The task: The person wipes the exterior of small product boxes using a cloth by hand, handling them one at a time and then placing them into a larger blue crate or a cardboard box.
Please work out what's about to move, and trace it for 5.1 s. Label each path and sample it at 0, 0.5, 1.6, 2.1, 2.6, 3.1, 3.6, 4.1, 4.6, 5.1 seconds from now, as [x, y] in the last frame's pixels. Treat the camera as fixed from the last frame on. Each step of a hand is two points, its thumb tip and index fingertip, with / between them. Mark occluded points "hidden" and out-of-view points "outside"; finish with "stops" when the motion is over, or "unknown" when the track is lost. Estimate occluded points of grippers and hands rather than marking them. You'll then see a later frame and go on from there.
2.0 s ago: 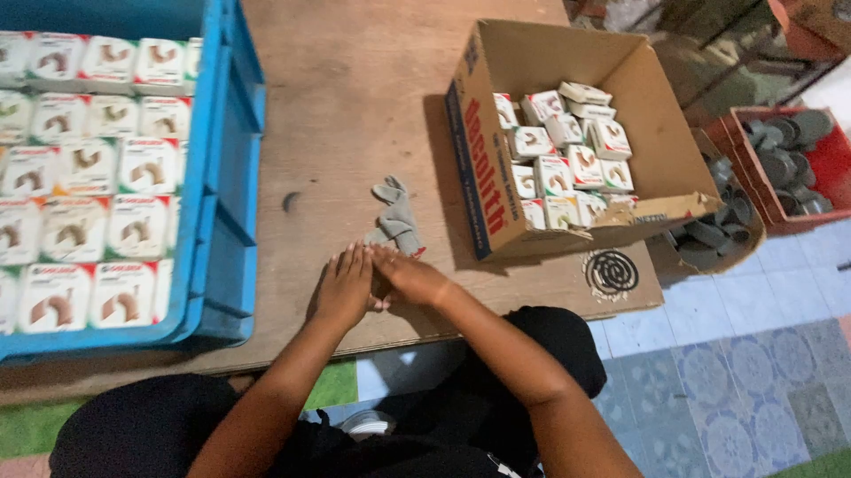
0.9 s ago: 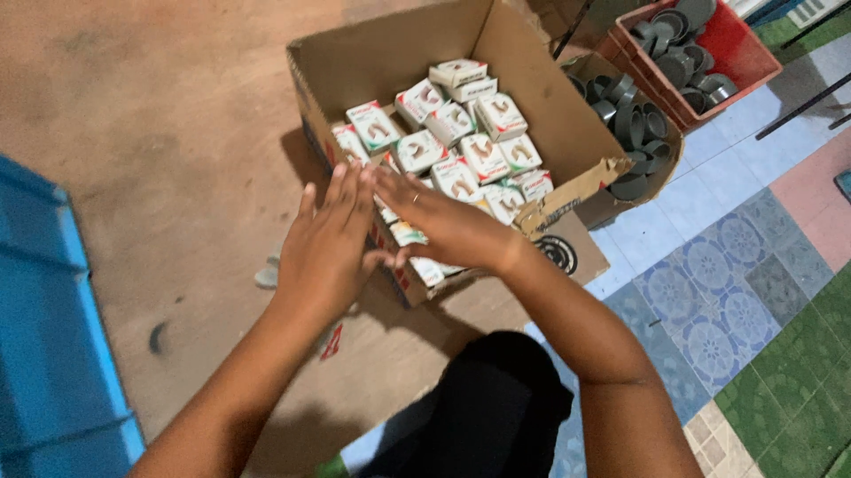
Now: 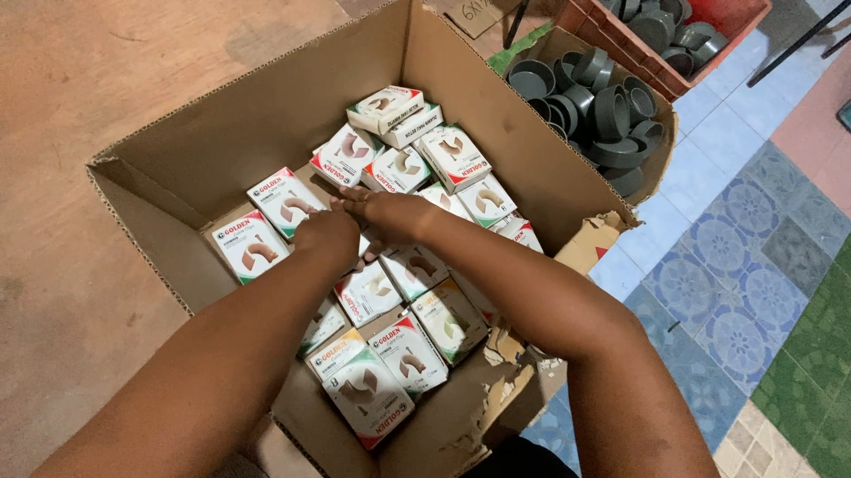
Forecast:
small white cable clip box: [362, 242] [360, 237] outside outside outside outside outside outside outside outside
left hand: [355, 263]/[329, 205] [340, 251]/[331, 239] outside/[205, 458] outside outside outside outside outside outside outside
right hand: [370, 262]/[336, 199] [376, 249]/[357, 210] outside/[238, 412] outside outside outside outside outside outside outside

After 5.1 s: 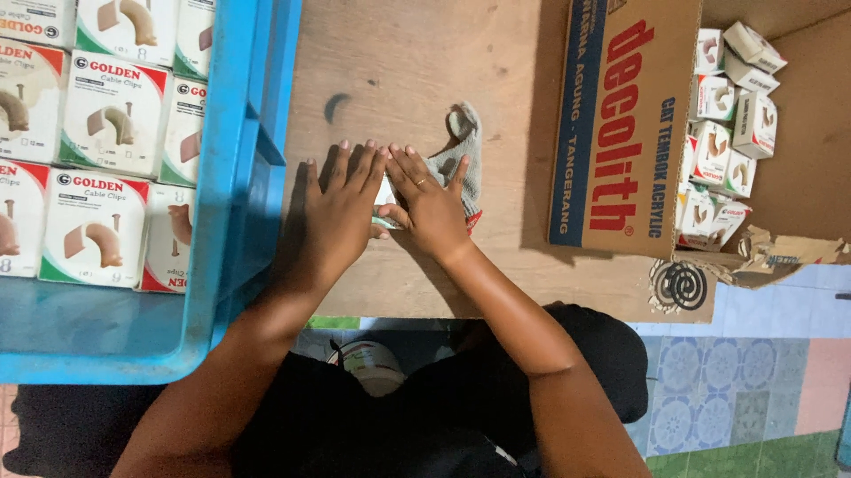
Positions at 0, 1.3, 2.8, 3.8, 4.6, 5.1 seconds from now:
small white cable clip box: [387, 197] [395, 191] [398, 185] [395, 185] [392, 187] [401, 179]
right hand: [373, 214]/[385, 157] [394, 215]/[410, 161] [394, 234]/[394, 191] [381, 238]/[383, 177] [382, 214]/[392, 153] [385, 243]/[395, 186]

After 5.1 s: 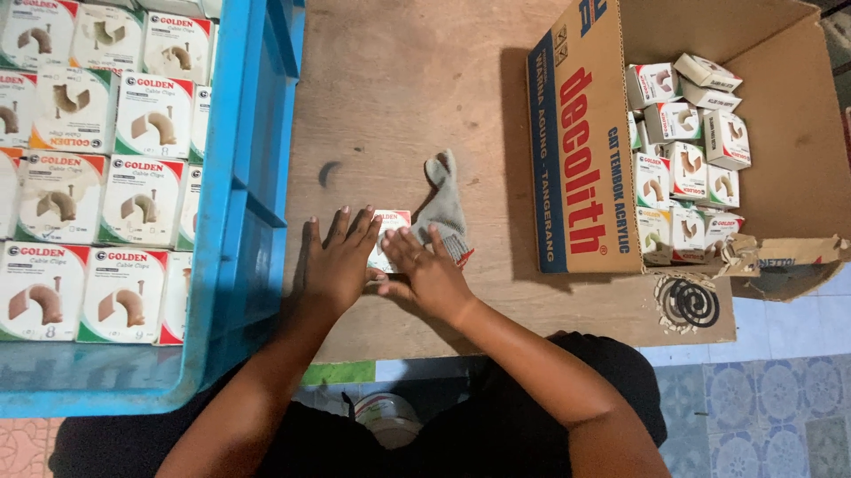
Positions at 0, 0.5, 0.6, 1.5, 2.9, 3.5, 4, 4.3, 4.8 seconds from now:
right hand: [379, 293]/[383, 243] [387, 292]/[384, 253] [396, 268]/[393, 234] [405, 315]/[393, 276] [376, 283]/[377, 234] [389, 258]/[398, 211] [376, 290]/[380, 236] [377, 294]/[377, 259] [396, 295]/[392, 275]

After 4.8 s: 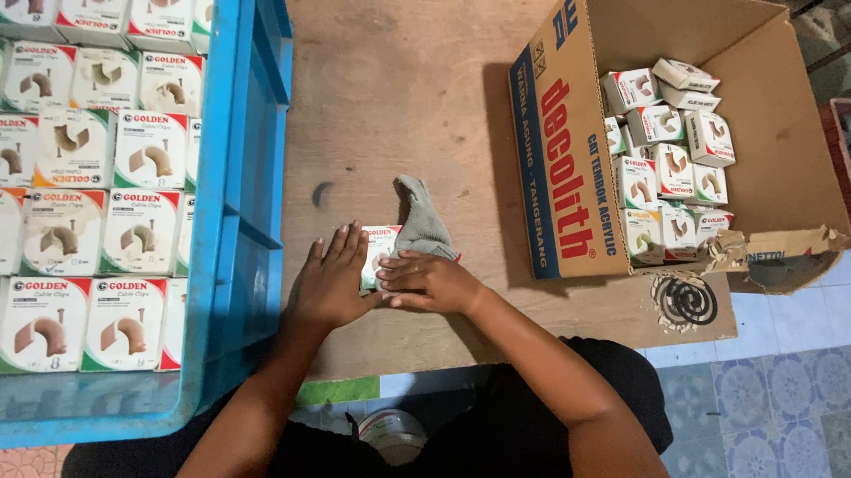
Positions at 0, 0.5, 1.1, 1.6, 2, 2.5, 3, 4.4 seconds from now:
right hand: [390, 306]/[385, 288] [389, 310]/[383, 287] [397, 299]/[393, 278] [389, 315]/[380, 283] [400, 307]/[391, 284] [387, 311]/[379, 286] [380, 326]/[367, 285] [392, 309]/[383, 285]

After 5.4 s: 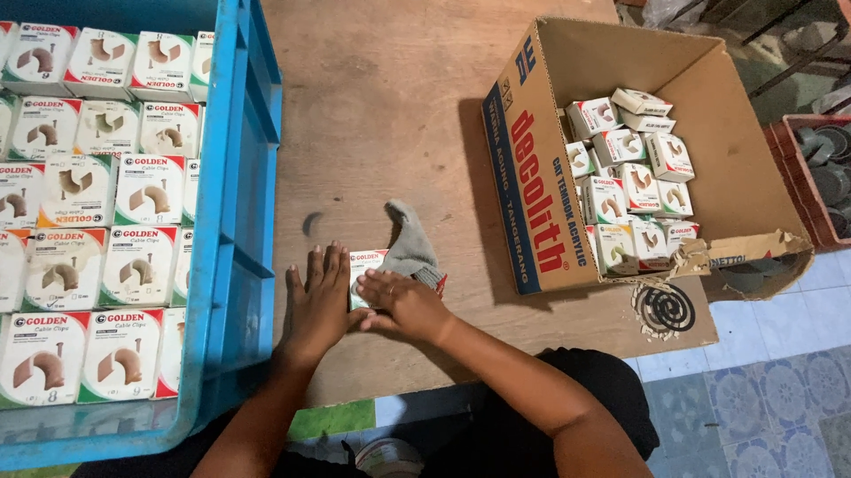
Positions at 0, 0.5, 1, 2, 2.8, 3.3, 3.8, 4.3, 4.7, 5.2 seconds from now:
right hand: [361, 328]/[360, 291] [361, 303]/[359, 255] [359, 315]/[356, 273] [356, 328]/[359, 306] [356, 328]/[351, 286] [362, 294]/[363, 251] [354, 322]/[354, 268] [356, 323]/[351, 274] [351, 312]/[350, 264] [362, 310]/[365, 267]

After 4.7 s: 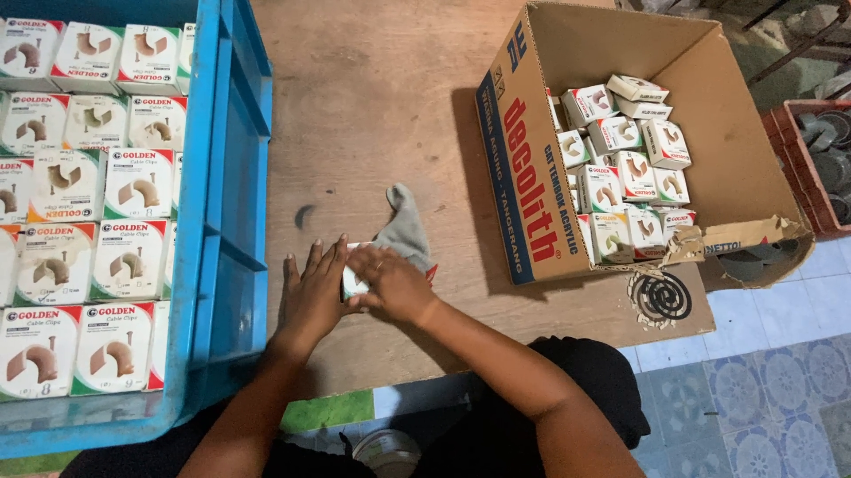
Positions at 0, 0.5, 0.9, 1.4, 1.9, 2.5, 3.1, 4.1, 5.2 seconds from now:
right hand: [347, 305]/[345, 257] [357, 303]/[361, 260] [358, 337]/[350, 296] [360, 313]/[359, 280] [371, 315]/[367, 298] [373, 287]/[369, 266] [350, 309]/[345, 264] [358, 331]/[351, 297] [346, 326]/[345, 276]

